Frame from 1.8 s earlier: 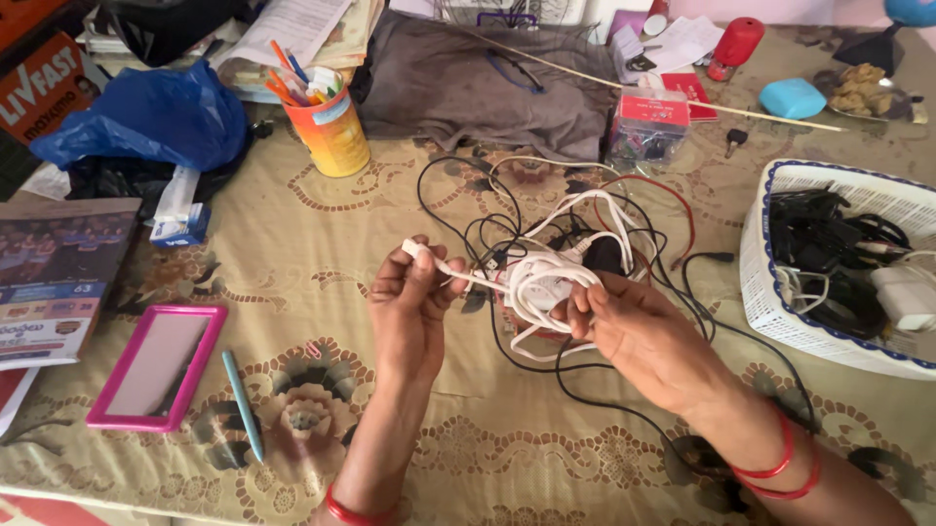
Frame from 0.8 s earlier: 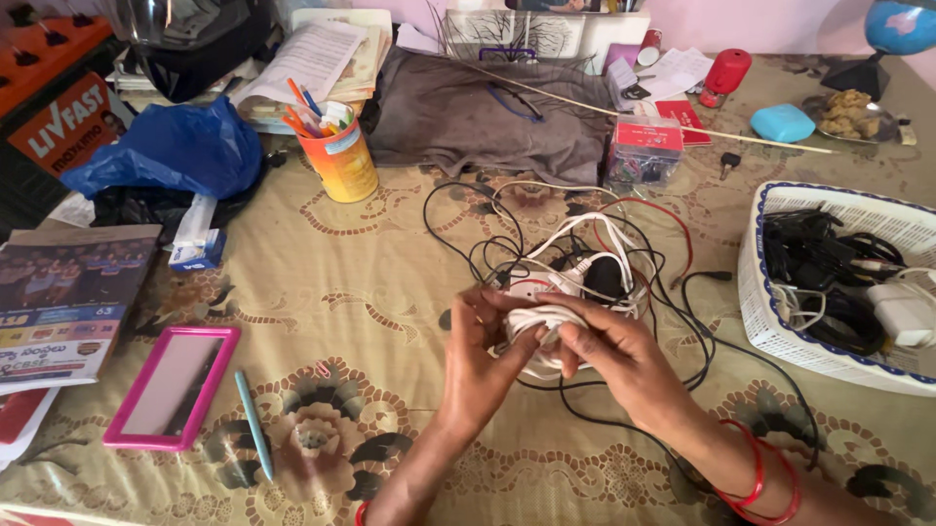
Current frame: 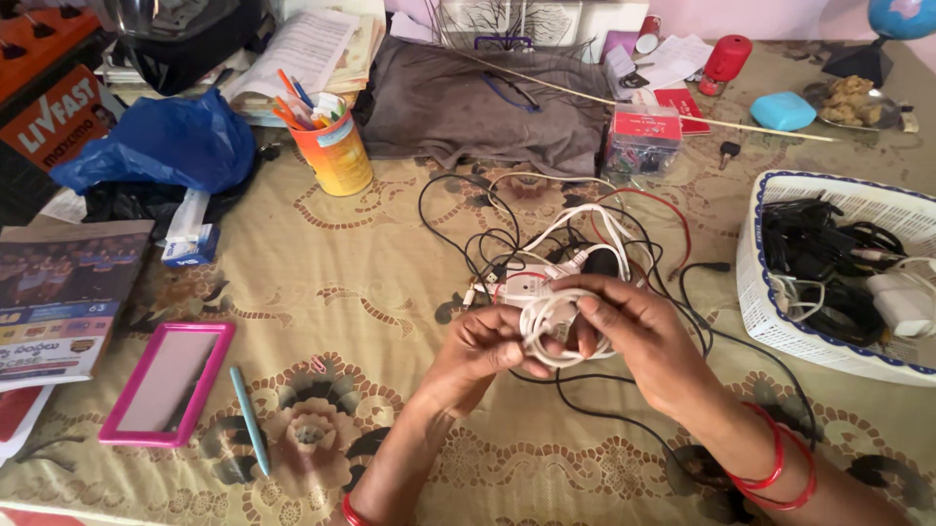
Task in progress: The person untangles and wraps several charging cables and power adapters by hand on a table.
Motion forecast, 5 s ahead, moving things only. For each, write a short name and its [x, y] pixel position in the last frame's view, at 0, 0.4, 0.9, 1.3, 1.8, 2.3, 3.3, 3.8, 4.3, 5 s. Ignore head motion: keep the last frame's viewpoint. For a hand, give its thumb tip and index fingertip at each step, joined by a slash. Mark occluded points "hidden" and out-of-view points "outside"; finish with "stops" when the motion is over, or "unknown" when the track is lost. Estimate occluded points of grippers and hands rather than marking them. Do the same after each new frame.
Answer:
white charging cable: [559, 324] [534, 315] [537, 309] [546, 326] [565, 287] [848, 295] [813, 314] stops
left hand: [521, 347]/[540, 332] [522, 325]/[512, 307] [517, 321]/[519, 282] [529, 329]/[541, 307] [515, 318]/[522, 291] [519, 332]/[533, 317] [481, 303]/[495, 294] [460, 290]/[474, 284] [448, 285]/[462, 276] [478, 294]/[492, 288]
right hand: [586, 308]/[560, 293] [556, 345]/[541, 301] [564, 314]/[545, 286] [557, 338]/[534, 287] [581, 307]/[574, 274] [861, 292]/[862, 276] [843, 321]/[844, 313] [750, 266]/[743, 245] [666, 238]/[662, 237] [667, 262]/[667, 254]

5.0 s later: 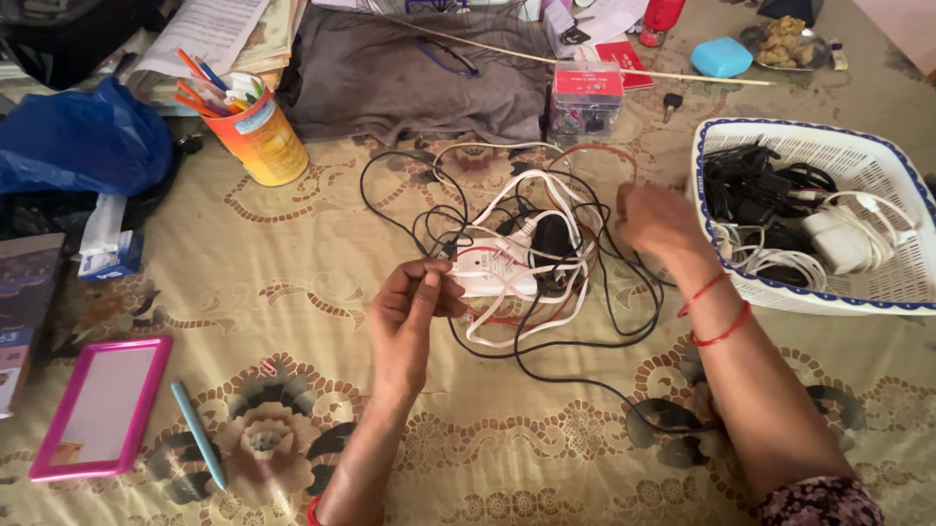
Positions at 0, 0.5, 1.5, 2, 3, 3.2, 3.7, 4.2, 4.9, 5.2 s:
red charging cable: [629, 172] [559, 273] [573, 262] [471, 283] [471, 317] [470, 294] [577, 274] [606, 268] [521, 324] [608, 271]
left hand: [431, 275]/[446, 266] [473, 309]/[505, 310] [460, 313]/[482, 309] [423, 298]/[436, 293] [457, 310]/[457, 302] [404, 277]/[402, 276] [365, 271]/[366, 261] [325, 263]/[333, 268] [466, 342]/[484, 360] [444, 344]/[468, 367]
right hand: [626, 221]/[625, 213] [525, 324]/[511, 313] [492, 330]/[475, 297] [493, 293]/[480, 275] [527, 331]/[505, 336] [562, 336]/[550, 346] [756, 275]/[740, 267] [798, 214]/[799, 196] [583, 280]/[576, 225] [498, 352]/[466, 296]

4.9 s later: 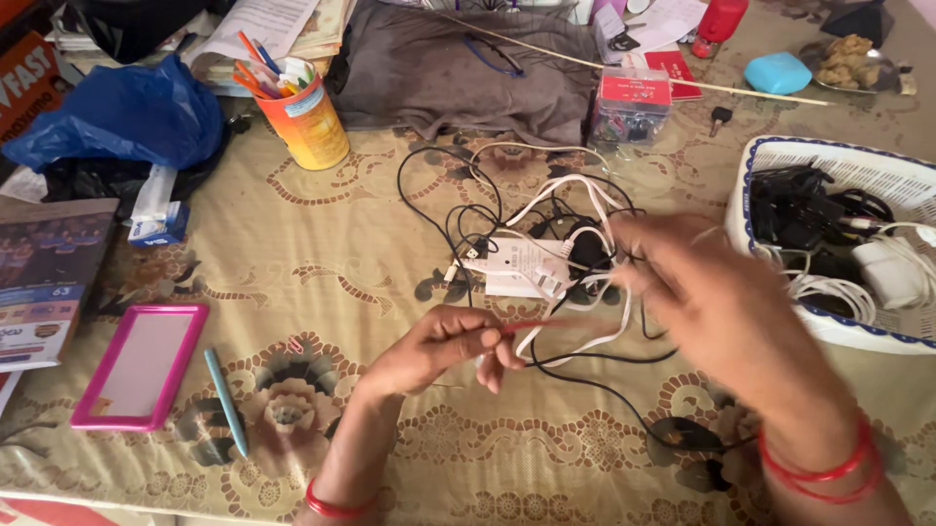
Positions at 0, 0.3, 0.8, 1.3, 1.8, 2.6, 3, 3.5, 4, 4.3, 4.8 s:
red charging cable: [548, 321] [643, 276] [630, 287] [470, 352] [483, 291] [486, 321] [467, 300] [548, 343] [467, 304] [454, 291] [405, 282]
left hand: [491, 335]/[506, 354] [470, 333]/[491, 359] [439, 319]/[470, 323] [390, 259]/[378, 226] [483, 297]/[491, 268] [442, 328]/[467, 358] [479, 311]/[483, 304] [539, 373]/[528, 367] [423, 332]/[468, 344] [396, 299]/[438, 307] [405, 289]/[418, 274]
right hand: [617, 283]/[614, 228] [524, 347]/[499, 287] [527, 313]/[501, 281] [478, 375]/[488, 367] [531, 346]/[520, 315] [510, 358]/[510, 372] [486, 403]/[478, 403] [637, 316]/[562, 292] [511, 356]/[494, 358] [492, 390]/[480, 378] [508, 487]/[496, 499]

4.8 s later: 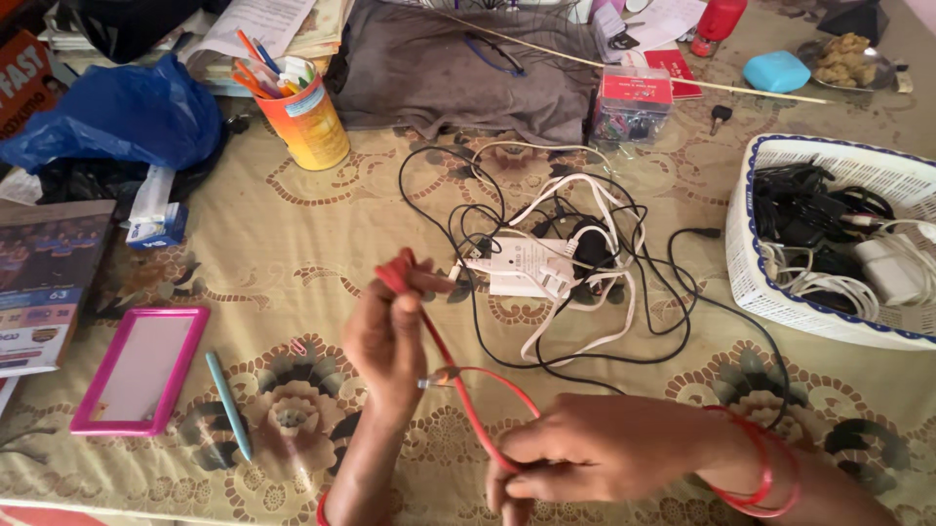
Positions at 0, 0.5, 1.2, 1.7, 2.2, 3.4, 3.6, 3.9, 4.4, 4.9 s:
red charging cable: [409, 289] [560, 365] [442, 280] [499, 312] [507, 340] [528, 334] [523, 330] [515, 331] [528, 339] [531, 351]
left hand: [410, 296]/[422, 280] [554, 404]/[546, 396] [408, 311]/[438, 305] [510, 338]/[507, 325] [488, 355]/[504, 369] [513, 326]/[514, 302] [508, 313]/[514, 287] [499, 311]/[501, 296] [504, 322]/[506, 289] [506, 337]/[522, 287]
right hand: [518, 497]/[506, 509] [680, 280]/[606, 242] [490, 373]/[469, 359] [538, 366]/[530, 342] [533, 332]/[519, 323] [541, 329]/[544, 311] [527, 332]/[536, 311] [579, 311]/[563, 287] [539, 293]/[524, 285] [530, 349]/[506, 331]

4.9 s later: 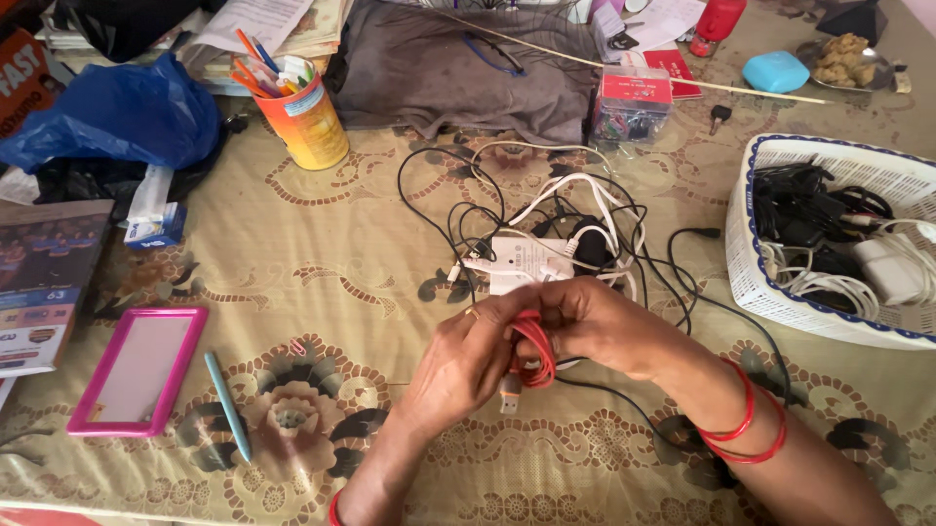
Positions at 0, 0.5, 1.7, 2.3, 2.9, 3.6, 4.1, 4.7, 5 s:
red charging cable: [532, 349] [509, 309] [507, 304] [541, 343] [506, 333] [484, 308] [477, 304] [501, 304] [490, 302]
left hand: [508, 336]/[524, 286] [485, 297]/[492, 272] [494, 301]/[495, 263] [541, 345]/[523, 324] [503, 318]/[486, 288] [488, 301]/[471, 278] [465, 290]/[486, 288] [497, 302]/[484, 278] [483, 288]/[471, 262]
right hand: [531, 348]/[507, 329] [544, 326]/[535, 280] [514, 372]/[488, 344] [572, 278]/[573, 257] [520, 321]/[514, 303] [520, 336]/[503, 279] [498, 343]/[486, 297] [531, 298]/[535, 275] [524, 296]/[507, 278]

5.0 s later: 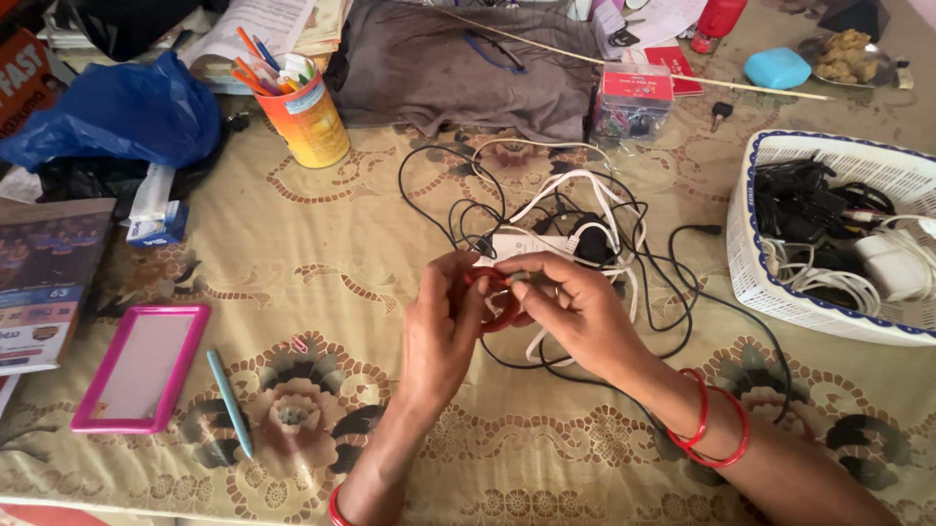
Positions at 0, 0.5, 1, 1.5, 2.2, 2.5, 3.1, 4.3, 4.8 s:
red charging cable: [488, 300] [486, 292] [506, 287] [741, 170] [776, 235] stops
white power strip with tangled cords: [532, 254] [532, 254] [532, 254] [532, 254] [532, 254] [532, 254] [533, 278] [513, 284] [498, 281]
left hand: [482, 285]/[469, 260] [492, 289]/[477, 260] [490, 278]/[499, 250] [477, 285]/[479, 251] [455, 273]/[460, 243] [438, 271]/[443, 242] [418, 266]/[422, 240] [486, 301]/[471, 293] [441, 268]/[432, 269]
right hand: [523, 294]/[505, 275] [507, 296]/[494, 269] [523, 273]/[506, 252] [757, 165]/[764, 143] [789, 225]/[799, 221] [780, 189]/[791, 176] [569, 202]/[571, 169] [712, 143]/[698, 119] [574, 269]/[573, 258]

